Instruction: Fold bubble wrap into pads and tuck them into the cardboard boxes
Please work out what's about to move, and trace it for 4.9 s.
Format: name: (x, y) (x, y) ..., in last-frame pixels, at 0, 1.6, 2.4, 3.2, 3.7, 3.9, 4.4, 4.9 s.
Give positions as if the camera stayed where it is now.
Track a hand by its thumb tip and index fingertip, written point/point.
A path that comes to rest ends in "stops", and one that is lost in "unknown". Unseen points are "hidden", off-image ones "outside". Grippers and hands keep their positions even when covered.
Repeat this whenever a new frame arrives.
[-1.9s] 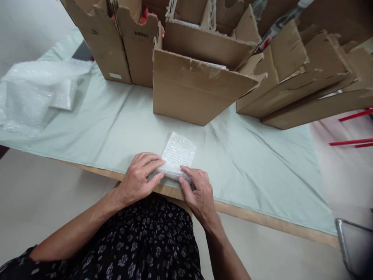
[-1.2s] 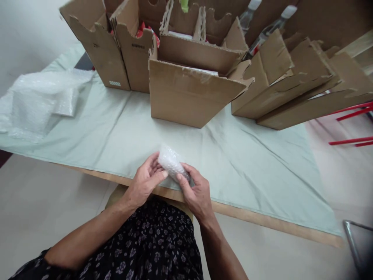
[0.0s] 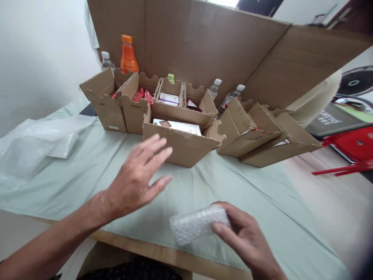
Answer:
small bubble wrap pad: (198, 223) (204, 135) (202, 138) (230, 174) (222, 200) (255, 211) (242, 200) (243, 188)
cardboard box with white carton: (180, 138) (177, 138) (177, 140) (189, 162) (198, 184) (234, 192) (236, 178) (241, 170)
left hand: (166, 175)/(176, 154) (157, 150)/(168, 149) (154, 142)/(150, 126) (144, 177)/(138, 153) (163, 171)/(163, 156) (200, 168)/(202, 152) (208, 190)/(203, 166) (221, 207)/(217, 173)
right hand: (211, 220)/(209, 218) (206, 136)/(208, 134) (198, 152)/(200, 138) (215, 194)/(226, 166) (210, 221)/(237, 205) (234, 237)/(266, 227) (235, 212)/(234, 200) (237, 202)/(238, 196)

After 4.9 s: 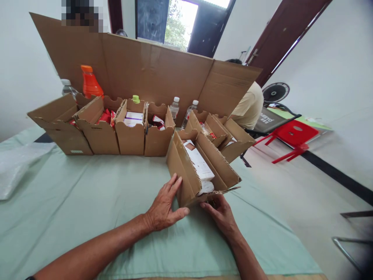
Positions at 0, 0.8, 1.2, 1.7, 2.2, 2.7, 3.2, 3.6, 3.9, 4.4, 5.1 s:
small bubble wrap pad: (206, 187) (204, 175) hidden hidden hidden hidden hidden hidden hidden hidden hidden
cardboard box with white carton: (198, 171) (198, 158) (189, 147) (186, 138) (187, 137) (189, 138) (186, 132) stops
cardboard box with dark red pouch: (159, 130) (159, 130) (159, 130) (159, 130) (159, 130) (159, 130) (159, 130) (156, 127) (155, 128) (167, 188) (157, 176)
left hand: (187, 211)/(181, 178) (183, 191)/(184, 167) (175, 176)/(174, 159) (173, 181)/(175, 162) (177, 156)/(174, 141) (173, 154)/(175, 141) (152, 197)/(158, 186) (144, 219)/(153, 209) (141, 213)/(150, 206) (114, 195)/(111, 174) (127, 203)/(123, 177)
right hand: (201, 202)/(204, 196) (199, 189)/(202, 183) (193, 169)/(196, 166) (189, 155)/(193, 157) (216, 144)/(212, 137) (216, 145)/(212, 145) (187, 136)/(181, 126) (160, 131)/(158, 125) (155, 128)/(153, 127) (206, 216)/(201, 209) (180, 196)/(182, 188)

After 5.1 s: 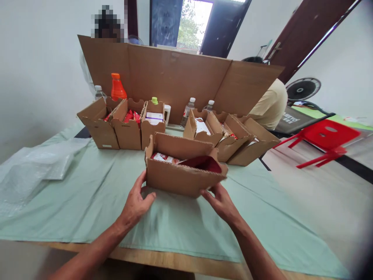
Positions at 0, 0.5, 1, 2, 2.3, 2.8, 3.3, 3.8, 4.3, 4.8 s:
cardboard box with dark red pouch: (182, 167) (176, 147) (168, 150) stops
bubble wrap sheet: hidden hidden (30, 165) (165, 209) (165, 208) (176, 204) (173, 217) (172, 215) (172, 216) (168, 214)
left hand: (152, 191)/(148, 169) (145, 177)/(138, 160) (54, 169)/(55, 157) (130, 227)/(141, 228) (130, 208)/(141, 196) (141, 197)/(143, 200) (145, 229)/(154, 200) (167, 220)/(164, 194) (168, 227)/(165, 199) (150, 254)/(157, 220)
right hand: (200, 189)/(200, 182) (185, 172)/(188, 167) unknown

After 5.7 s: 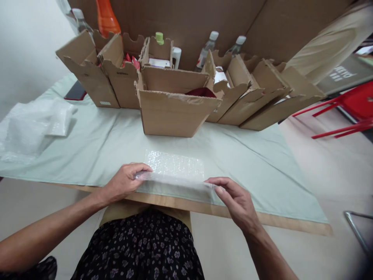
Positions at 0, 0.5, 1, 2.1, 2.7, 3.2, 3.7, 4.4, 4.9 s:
bubble wrap sheet: (175, 174) (178, 169) (174, 168) (154, 157) (154, 166) (137, 172) (140, 164) (141, 161) (143, 161)
left hand: (147, 173)/(153, 172) (151, 162)/(153, 156) (144, 163)/(146, 150) (140, 170)/(145, 160) (128, 160)/(141, 158) (122, 203)/(135, 192) (125, 182)/(129, 171) (132, 177)/(131, 164) (133, 167)/(135, 160)
right hand: (215, 189)/(208, 182) (203, 174)/(204, 164) (203, 164)/(200, 158) (177, 166)/(174, 152) (166, 197)/(159, 183) (137, 235)/(137, 197) (146, 182)/(143, 169) (148, 182)/(142, 178) (149, 180)/(143, 172)

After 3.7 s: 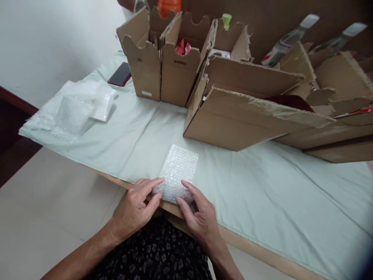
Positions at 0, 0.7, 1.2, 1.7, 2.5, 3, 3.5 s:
bubble wrap sheet: (178, 174) (179, 171) (180, 171) (174, 185) (217, 192) (234, 152) (248, 117)
left hand: (159, 190)/(165, 179) (166, 187)/(168, 172) (168, 175)/(170, 167) (168, 190)/(162, 166) (214, 190)/(239, 159) (211, 123)/(226, 126) (209, 125)/(221, 124)
right hand: (181, 197)/(180, 181) (183, 197)/(177, 191) (184, 195)/(179, 185) (182, 198)/(176, 189) (227, 191)/(223, 191) unknown

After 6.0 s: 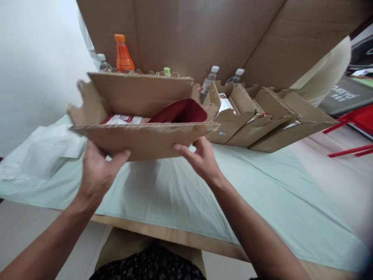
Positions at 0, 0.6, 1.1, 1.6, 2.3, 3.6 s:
cardboard box with dark red pouch: (146, 121) (159, 133) (181, 147) (195, 139) (195, 136) (200, 111)
bubble wrap sheet: hidden (162, 151) (194, 150) (205, 138) (204, 135) (205, 106)
left hand: (134, 147)/(118, 126) (139, 171)/(122, 146) (179, 209)/(167, 175) (194, 200)/(195, 169) (189, 198)/(193, 171) (172, 187)/(180, 174)
right hand: (179, 146)/(183, 137) (187, 159)/(188, 150) (208, 137)/(207, 121) unknown

